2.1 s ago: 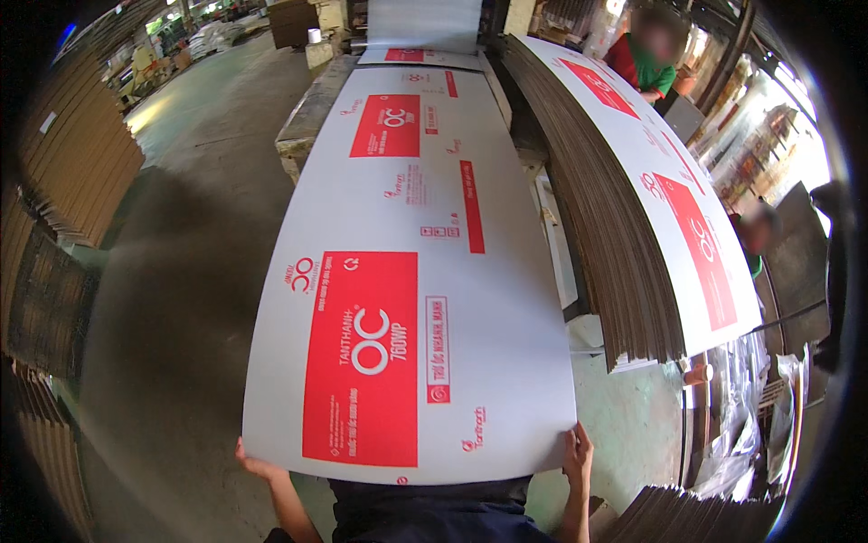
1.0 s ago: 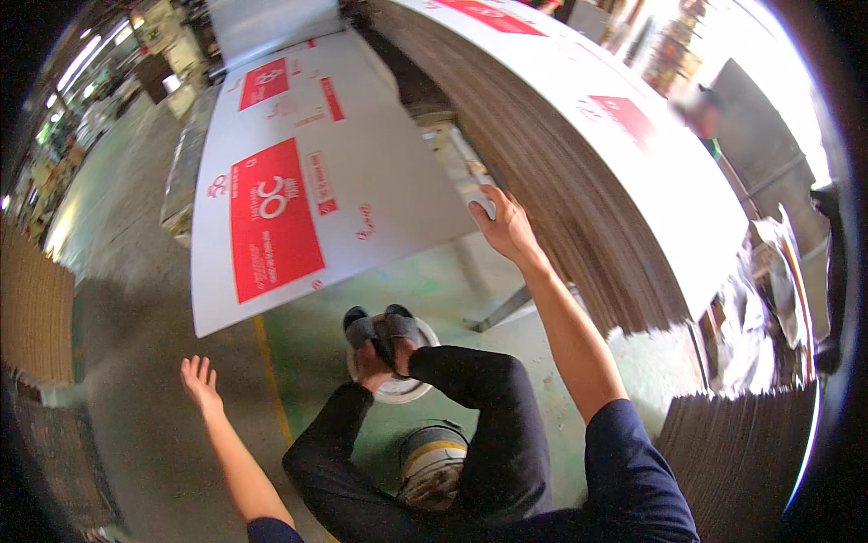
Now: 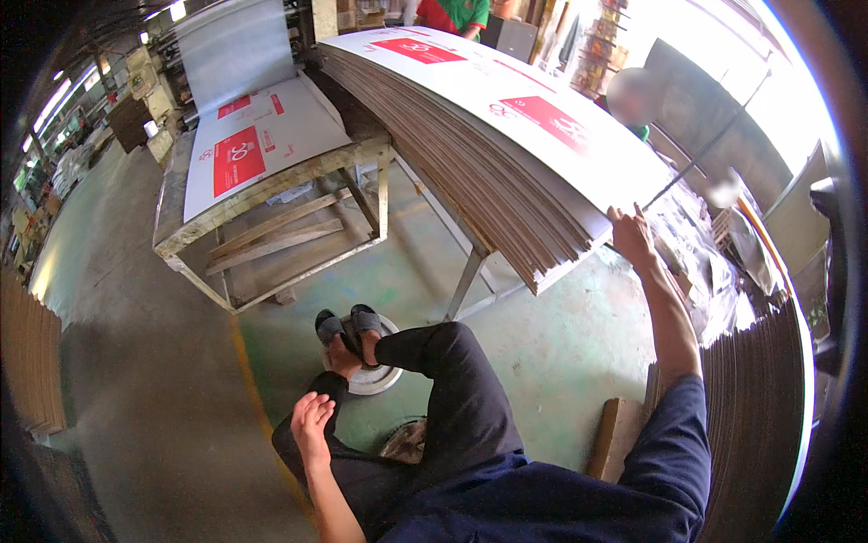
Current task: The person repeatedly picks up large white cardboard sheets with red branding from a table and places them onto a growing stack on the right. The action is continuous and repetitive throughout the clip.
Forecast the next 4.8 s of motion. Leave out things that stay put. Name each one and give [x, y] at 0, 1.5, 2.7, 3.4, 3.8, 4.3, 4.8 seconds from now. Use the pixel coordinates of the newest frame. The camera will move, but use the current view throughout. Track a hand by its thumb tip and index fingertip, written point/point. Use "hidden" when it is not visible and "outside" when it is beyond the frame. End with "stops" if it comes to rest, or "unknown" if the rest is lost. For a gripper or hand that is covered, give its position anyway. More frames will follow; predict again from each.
white cardboard sheet with red print: [495, 81] [277, 267] [266, 168] stops
white cardboard sheet with red print: hidden [495, 89] [495, 89] [495, 89] [521, 130] [472, 199] [452, 248]
left hand: [311, 401]/[314, 393] [245, 537]/[243, 517] [168, 357]/[173, 373] [331, 454]/[333, 445] [342, 462]/[342, 452] [386, 427]/[391, 399] [295, 506]/[274, 484]
right hand: [615, 226]/[608, 214] [522, 358]/[523, 337] [415, 203]/[428, 191] [611, 277]/[621, 254] [618, 287]/[623, 261] [530, 423]/[521, 414] [653, 407]/[653, 405]

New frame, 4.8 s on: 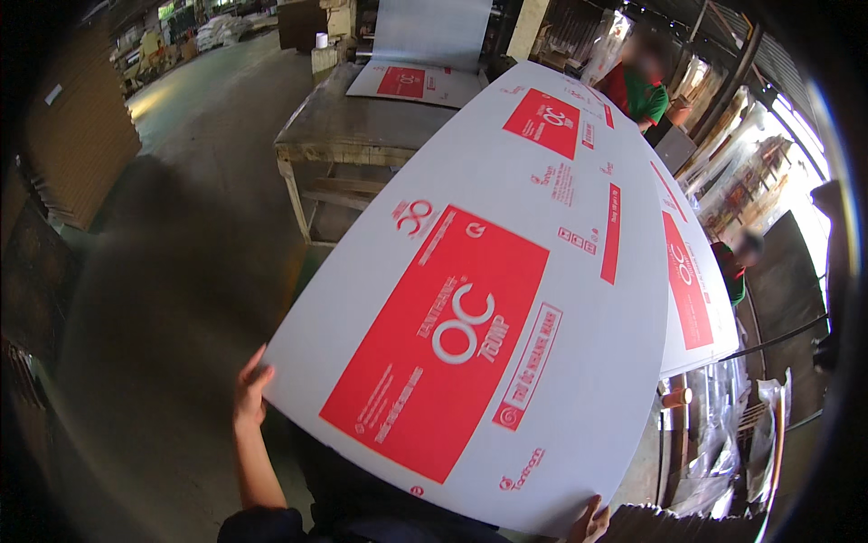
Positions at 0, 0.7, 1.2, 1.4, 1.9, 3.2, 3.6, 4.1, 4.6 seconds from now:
white cardboard sheet with red print: [522, 244] [404, 252] [424, 163] [425, 150] [422, 124] stops
white cardboard sheet with red print: [685, 244] [685, 244] [685, 244] [685, 244] [685, 244] [637, 224] [543, 256] [408, 266] [401, 297]
left hand: [272, 369]/[268, 345] [215, 448]/[226, 435] [233, 314]/[241, 307] [244, 287]/[255, 283] [243, 237]/[236, 246] [396, 410]/[403, 401] [342, 327]/[344, 313] [246, 420]/[245, 411] [228, 455]/[236, 444]
right hand: [594, 496]/[594, 497] [539, 434]/[545, 449] [533, 322]/[534, 335] [522, 299]/[523, 315] [537, 228]/[550, 223] [643, 401]/[644, 386] [634, 425]/[662, 418] [537, 440]/[538, 449] [523, 457]/[526, 469]

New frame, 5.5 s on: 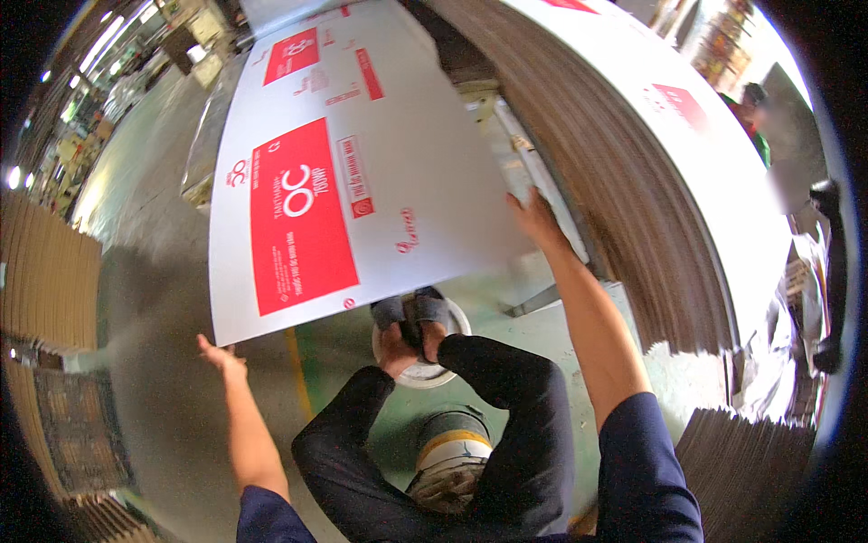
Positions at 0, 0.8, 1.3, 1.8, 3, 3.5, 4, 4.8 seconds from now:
white cardboard sheet with red print: [342, 122] [294, 128] [294, 128] [294, 128] [294, 128] hidden hidden hidden
white cardboard sheet with red print: [635, 57] [677, 111] [660, 101] [592, 286] [386, 399] [351, 249] [334, 201] [334, 201]
white cardboard sheet with red print: hidden hidden hidden [642, 100] [642, 100] [642, 100] [642, 100] [658, 135]
left hand: [197, 338]/[204, 347] [392, 484]/[394, 472] [389, 488]/[391, 477] [399, 460]/[392, 434] [302, 525]/[303, 512] [259, 424]/[266, 416] [227, 376]/[230, 370] [446, 490]/[450, 482]
right hand: [508, 190]/[530, 192] [716, 353]/[730, 322] [719, 348]/[728, 326] [651, 465]/[673, 449] [588, 451]/[595, 436] [551, 326]/[561, 319] [521, 241]/[538, 223] [709, 384]/[717, 364]

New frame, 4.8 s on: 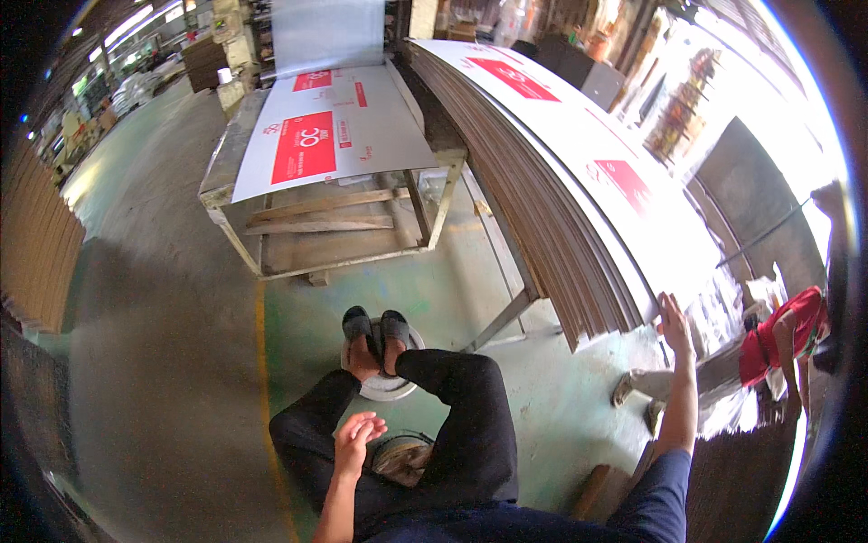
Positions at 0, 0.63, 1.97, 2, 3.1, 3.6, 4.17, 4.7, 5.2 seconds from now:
white cardboard sheet with red print: [576, 129] [541, 186] [347, 297] [346, 293] [345, 176] stops
white cardboard sheet with red print: hidden [569, 150] [569, 150] [569, 150] [569, 150] [611, 189] [622, 249] [528, 398] [380, 368]
left hand: [369, 422]/[374, 415] [399, 386]/[394, 361] [239, 516]/[243, 500] [237, 510]/[241, 495] [237, 357]/[238, 353] [379, 480]/[382, 473] [452, 500]/[453, 486] outside/[321, 530] outside/[296, 537]
right hand: [662, 314]/[665, 292] [541, 435]/[538, 415] [544, 434]/[546, 419] [543, 431]/[544, 417] [521, 256]/[524, 243] [665, 369]/[669, 353] [627, 431]/[626, 421] [624, 501]/[616, 501] [556, 456]/[557, 450]

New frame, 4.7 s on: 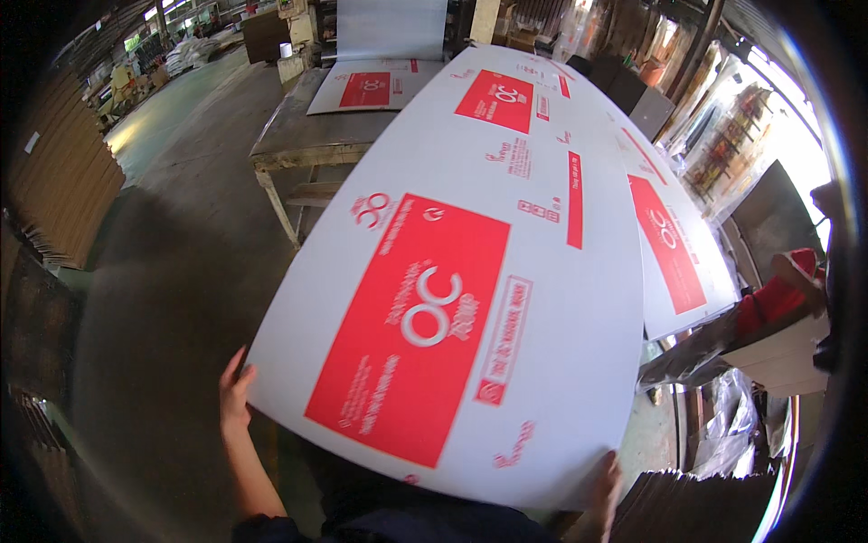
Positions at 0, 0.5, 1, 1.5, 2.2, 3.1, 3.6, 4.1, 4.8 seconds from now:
white cardboard sheet with red print: [495, 204] [371, 196] [374, 213] [377, 183] [356, 173] [356, 173] [356, 173] [356, 173] hidden
white cardboard sheet with red print: [651, 183] [651, 183] [651, 183] [651, 183] [651, 183] [593, 315] [602, 273] [453, 430] [327, 515]
left hand: [254, 367]/[246, 347] [222, 395]/[226, 394] [209, 427]/[214, 416] [243, 341]/[249, 337] [262, 317]/[264, 316] [332, 510]/[336, 506] [338, 512]/[343, 508] [360, 509]/[368, 484] [236, 496]/[239, 484]
right hand: [618, 449]/[607, 455] [537, 358]/[540, 359] [544, 406]/[548, 395] [502, 317]/[506, 314] [471, 286]/[474, 277] [565, 504]/[582, 497] [607, 478]/[617, 465] outside/[467, 538] [473, 519]/[482, 517]

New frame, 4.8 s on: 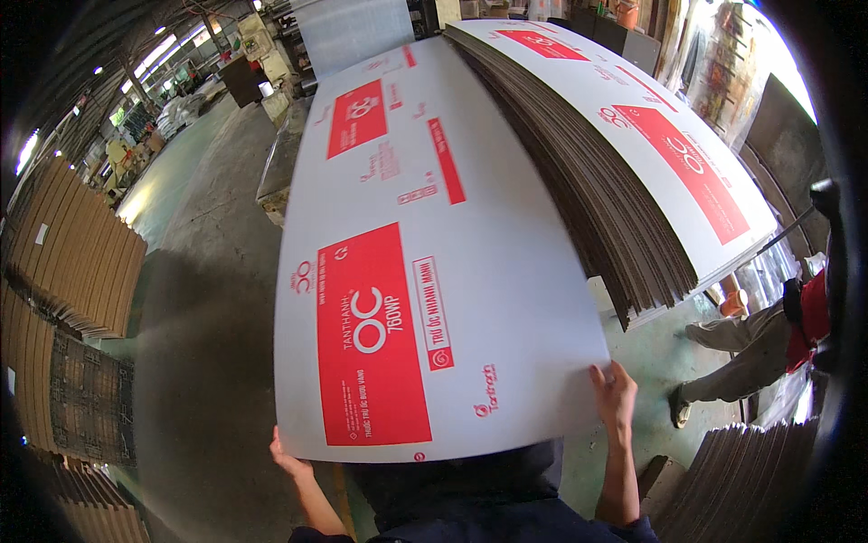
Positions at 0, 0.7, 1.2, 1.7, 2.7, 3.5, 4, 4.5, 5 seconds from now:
white cardboard sheet with red print: [404, 201] [379, 141] [376, 104] [376, 104] [376, 104] [376, 104] [376, 104] hidden hidden
white cardboard sheet with red print: [617, 88] [617, 88] [617, 88] [606, 84] [557, 118] [403, 216] [409, 230] [401, 177] [403, 149]
left hand: [274, 437]/[280, 423] [266, 331]/[275, 330] [250, 281]/[249, 294] [425, 382]/[430, 379] [444, 283]/[444, 272] [315, 425]/[314, 427] [305, 447]/[315, 432] [303, 355]/[308, 349] [309, 318]/[312, 319]
right hand: [595, 370]/[604, 369] [534, 255]/[546, 267] [496, 185]/[515, 178] [688, 257]/[688, 239] [641, 297]/[648, 267] [585, 348]/[589, 331] [590, 370]/[594, 358] [550, 281]/[553, 277] [577, 187]/[575, 174]

